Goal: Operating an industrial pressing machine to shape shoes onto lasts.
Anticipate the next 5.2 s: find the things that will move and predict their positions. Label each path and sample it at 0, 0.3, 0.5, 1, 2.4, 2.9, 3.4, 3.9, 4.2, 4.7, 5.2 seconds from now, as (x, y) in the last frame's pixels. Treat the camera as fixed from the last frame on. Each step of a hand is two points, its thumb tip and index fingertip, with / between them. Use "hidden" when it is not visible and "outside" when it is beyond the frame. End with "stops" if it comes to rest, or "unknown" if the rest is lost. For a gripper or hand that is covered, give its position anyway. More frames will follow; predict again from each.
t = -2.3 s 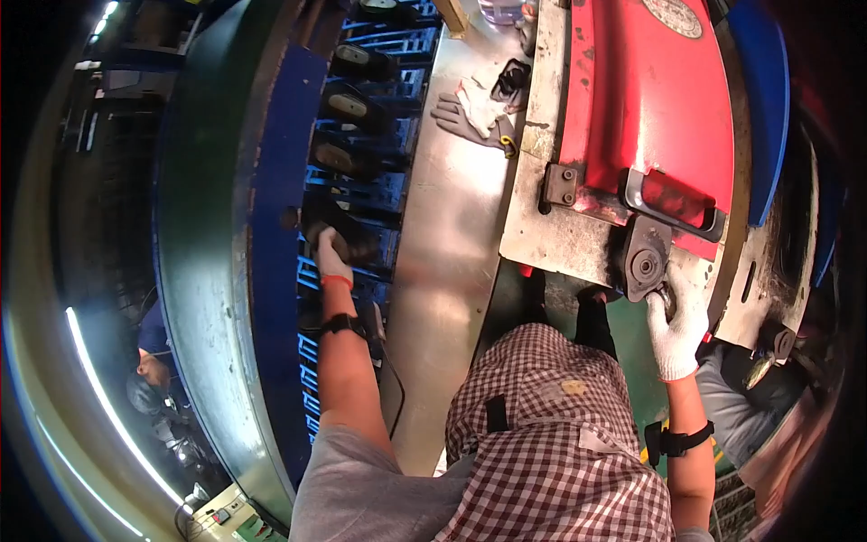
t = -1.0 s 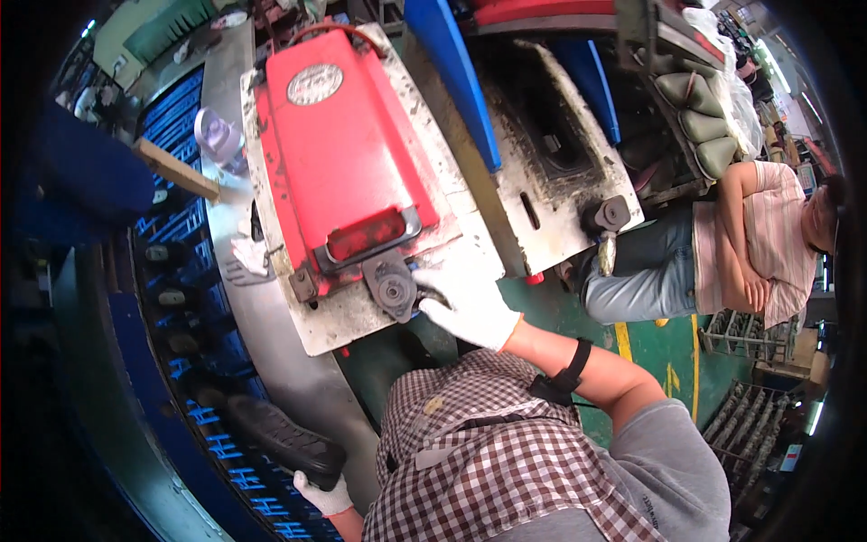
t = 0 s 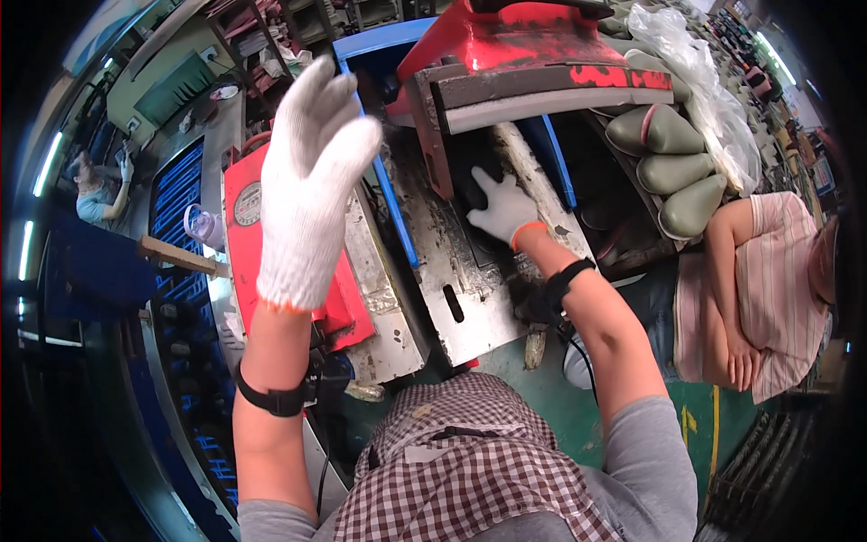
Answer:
red press lid with black handle: (535, 57) (545, 61) (548, 64) (489, 157) (488, 180) stops
left hand: (366, 118)/(321, 68) (532, 6)/outside (551, 22)/outside (520, 261)/(543, 222) (350, 321)/(343, 290) (318, 337)/(301, 318) (326, 333)/(307, 314) stops
right hand: (475, 214)/(479, 168) (472, 219)/(481, 171) (482, 215)/(492, 173) (545, 334)/(533, 335) (444, 343)/(440, 339) (340, 344)/(342, 333) (337, 352)/(339, 339) (337, 358)/(339, 344) (339, 363)/(340, 347) (342, 370)/(343, 353) (337, 377)/(339, 357)

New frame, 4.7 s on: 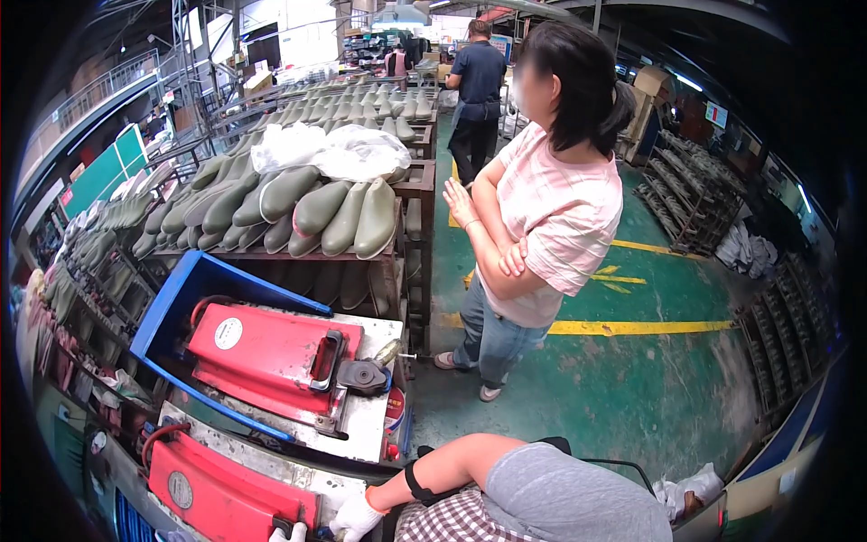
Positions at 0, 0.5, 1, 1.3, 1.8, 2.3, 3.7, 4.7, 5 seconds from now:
right hand: (349, 541)/(338, 534) outside/(338, 537) (328, 536)/(323, 525) (324, 534)/(321, 523) outside/(340, 534) outside/(344, 531) stops

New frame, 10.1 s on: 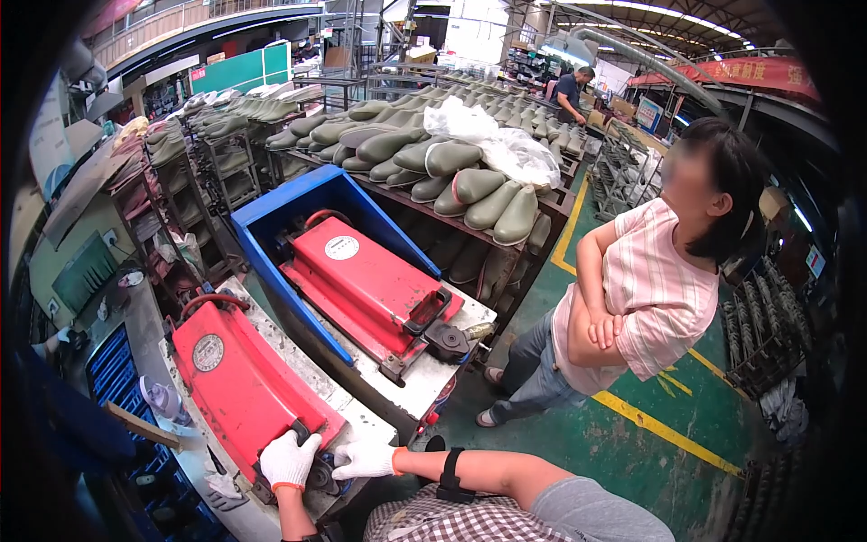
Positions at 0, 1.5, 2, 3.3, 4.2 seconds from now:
left hand: (318, 438)/(300, 444) (306, 429)/(293, 427) (440, 442)/(424, 444) (310, 440)/(288, 438) (311, 445)/(287, 448)
right hand: (334, 476)/(341, 465) (339, 476)/(345, 465) (347, 475)/(354, 463) (333, 463)/(340, 459) (425, 345)/(426, 341)

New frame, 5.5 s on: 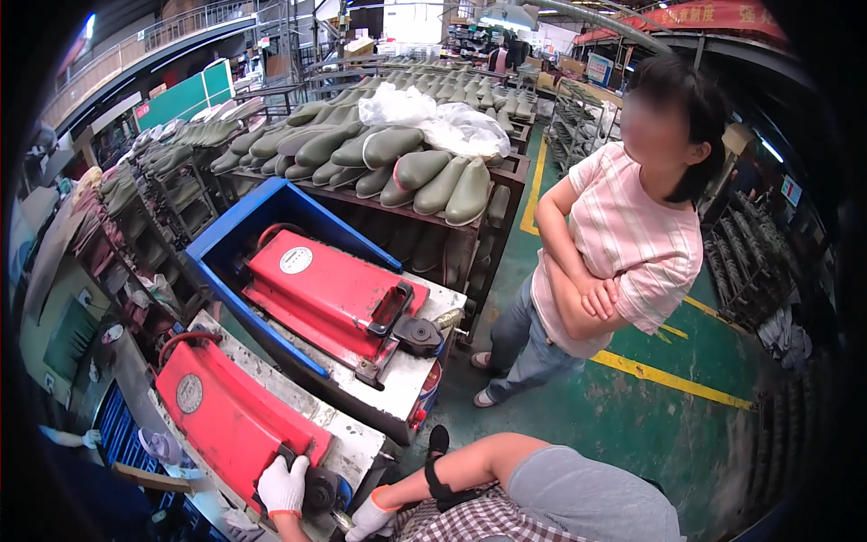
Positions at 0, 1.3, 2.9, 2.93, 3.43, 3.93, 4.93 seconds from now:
black shoe on a last: hidden (217, 514) outside outside outside hidden hidden
black shoe on a last: hidden hidden outside outside (264, 523) (251, 453) hidden
red press lid with black handle: (233, 417) (196, 380) (196, 380) (196, 380) (196, 380) (196, 380) (217, 425)
left hand: (302, 460)/(290, 472) (254, 527)/(259, 498) outside outside outside/(284, 533) outside/(184, 533) (240, 465)/(242, 469)
right hand: outside/(370, 540) (267, 492)/(256, 474) (325, 505)/(308, 494) (327, 504)/(310, 493) (276, 527)/(261, 498) (241, 447)/(220, 416) (368, 517)/(371, 518)

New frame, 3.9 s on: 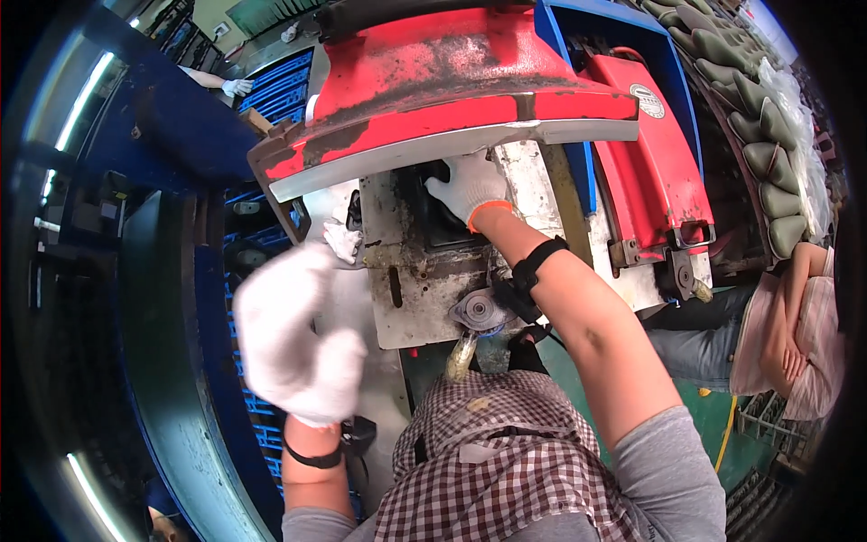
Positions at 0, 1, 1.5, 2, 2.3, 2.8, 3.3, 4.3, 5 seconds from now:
red press lid with black handle: (447, 92) (437, 148) (440, 156) (449, 158) stops
left hand: (360, 339)/(310, 265) (460, 216)/(453, 221) (465, 262)/(452, 247) (470, 263)/(453, 239) (479, 262)/(456, 243) (482, 265)/(450, 255) (487, 269)/(452, 259) (494, 275)/(454, 269) (488, 269)/(451, 261)
right hand: (433, 186)/(439, 142) (472, 352)/(466, 351) (442, 331)/(430, 339) (644, 268)/(643, 259) (680, 261)/(677, 264) (675, 255)/(671, 261) (679, 260)/(673, 266) (683, 262)/(677, 273) (678, 262)/(672, 268)

